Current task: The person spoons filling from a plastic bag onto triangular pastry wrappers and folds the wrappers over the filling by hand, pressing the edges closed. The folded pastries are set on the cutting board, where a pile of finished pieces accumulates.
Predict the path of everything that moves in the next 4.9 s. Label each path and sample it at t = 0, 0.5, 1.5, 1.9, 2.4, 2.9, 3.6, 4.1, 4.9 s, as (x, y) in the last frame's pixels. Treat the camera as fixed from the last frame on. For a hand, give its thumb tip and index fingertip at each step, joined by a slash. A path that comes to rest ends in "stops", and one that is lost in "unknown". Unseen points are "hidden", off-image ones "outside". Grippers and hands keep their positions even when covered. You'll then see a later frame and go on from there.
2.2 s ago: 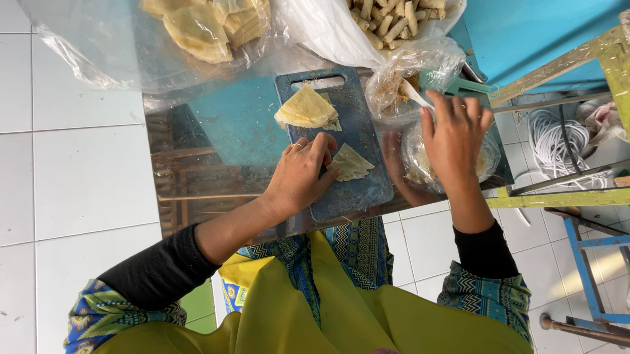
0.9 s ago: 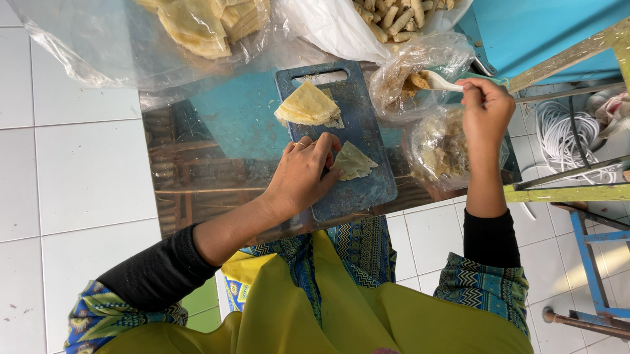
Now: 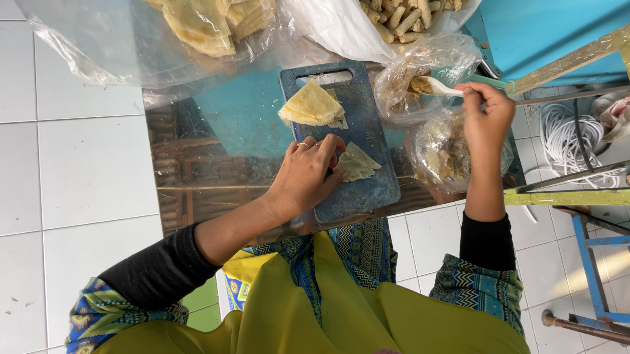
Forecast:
white plastic spoon: (438, 88) (384, 154) (383, 152) (450, 86) (431, 90) stops
triangular pastry wrapper: (356, 163) (353, 166) (356, 164) (359, 161) (358, 164) (355, 163) (352, 159) (350, 155) (349, 144)
left hand: (344, 175)/(340, 152) (337, 174)/(338, 154) (350, 176)/(342, 151) (353, 175)/(345, 147) (348, 180)/(349, 151) (344, 179)/(346, 172) (346, 163)/(341, 160) (344, 161)/(331, 159) (341, 138)/(336, 134)
right hand: (469, 89)/(459, 86) (413, 151)/(407, 148) (411, 153)/(405, 148) (475, 88)/(470, 83) (371, 170)/(383, 164) (372, 164)/(374, 157) (361, 160)/(366, 156) (359, 160)/(371, 158) (361, 150)/(354, 141)

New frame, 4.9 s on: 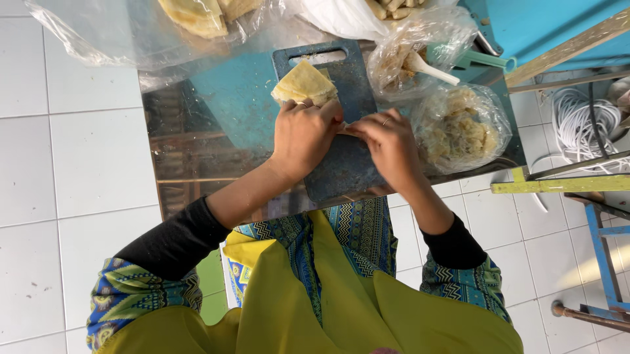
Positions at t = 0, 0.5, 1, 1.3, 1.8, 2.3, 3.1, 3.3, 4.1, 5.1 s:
triangular pastry wrapper: (348, 129) (349, 112) hidden hidden hidden hidden hidden hidden hidden hidden
triangular pastry wrapper: hidden hidden hidden (310, 71) (343, 56) (345, 137) stops
left hand: (340, 123)/(334, 119) (296, 79)/(267, 61) (306, 94)/(288, 68) (305, 86)/(286, 65) (294, 87)/(280, 59) (336, 137)/(323, 117) (334, 136)/(324, 124) (336, 136)/(326, 123) (334, 142)/(319, 133) (337, 142)/(323, 130)
right hand: (360, 135)/(352, 125) (358, 117)/(352, 90) unknown

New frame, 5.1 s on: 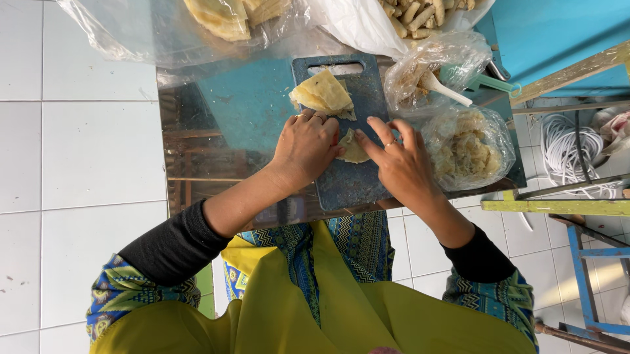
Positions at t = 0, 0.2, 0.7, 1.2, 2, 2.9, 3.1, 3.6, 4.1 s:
right hand: (384, 150)/(359, 136) (394, 143)/(368, 137) (381, 154)/(347, 143) (391, 144)/(351, 134) (400, 148)/(365, 138) (443, 91)/(443, 82) (436, 91)/(436, 83) (448, 92)/(448, 83) (438, 92)/(437, 84)

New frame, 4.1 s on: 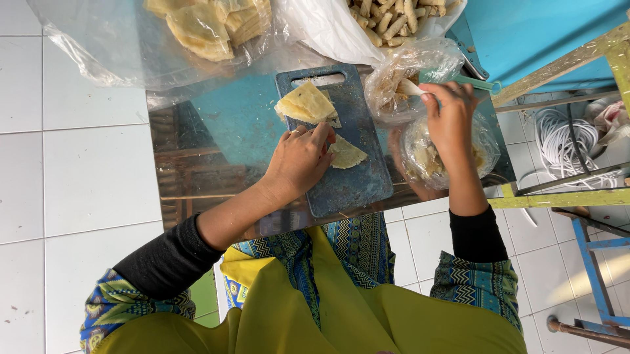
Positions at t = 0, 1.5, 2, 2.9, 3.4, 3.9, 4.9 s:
white plastic spoon: (413, 89) (359, 149) (361, 148) (360, 146) (372, 144) (430, 99) (415, 93)
left hand: (332, 156)/(329, 140) (345, 174)/(329, 141) (343, 173)/(329, 140) (344, 174)/(327, 137) (345, 173)/(328, 138) (340, 168)/(334, 132) (329, 167)/(326, 162)
right hand: (423, 96)/(422, 88) (382, 155)/(379, 147) (383, 154)/(382, 146) (382, 153)/(378, 141) (392, 151)/(389, 140) (446, 113)/(445, 105) (357, 157)/(361, 143)

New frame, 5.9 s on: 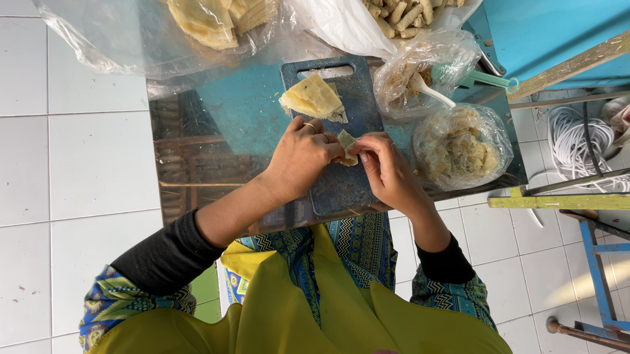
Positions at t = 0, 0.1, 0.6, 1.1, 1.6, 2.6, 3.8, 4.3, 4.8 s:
triangular pastry wrapper: (346, 148) (348, 148) (350, 144) (350, 145) (349, 143) (346, 138) (391, 81) hidden hidden
left hand: (332, 159)/(337, 157) (333, 158)/(336, 156) (339, 152)/(339, 146) (345, 149)/(339, 145) (345, 156)/(340, 148) (339, 134)/(331, 131) (299, 86)/(287, 84) (306, 99)/(299, 80) (303, 97)/(291, 77)
right hand: (361, 155)/(360, 143) (360, 160)/(361, 146) (361, 156)/(363, 149) (360, 148)/(366, 137) (359, 155)/(360, 143) (354, 137)/(362, 131) (401, 92)/(410, 77) (329, 71)/(328, 63) (314, 99)/(322, 90)

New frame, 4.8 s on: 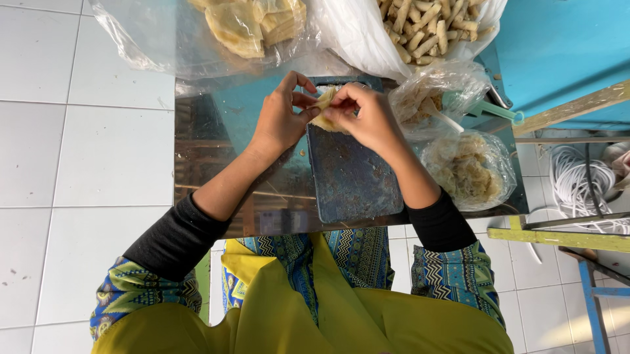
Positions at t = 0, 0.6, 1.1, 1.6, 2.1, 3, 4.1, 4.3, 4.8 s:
torn pastry wrapper piece: (327, 98) (372, 85) (356, 112) stops
triangular pastry wrapper: hidden hidden hidden hidden (348, 165) (355, 178) (356, 175) stops
left hand: (317, 111)/(307, 90) (326, 116)/(319, 104) (328, 111)/(320, 109) (331, 121)/(308, 93) (333, 137)/(330, 129) (339, 185)/(330, 175) (340, 177)/(335, 164) (339, 171)/(336, 155) (344, 175)/(340, 157)
right hand: (327, 114)/(336, 106) (380, 70)/(387, 64) (352, 91)/(351, 79) (330, 100)/(325, 82) (361, 176)/(358, 162) (482, 204)/(473, 190) (449, 195)/(442, 182) (386, 191)/(373, 171) (393, 179)/(372, 171)

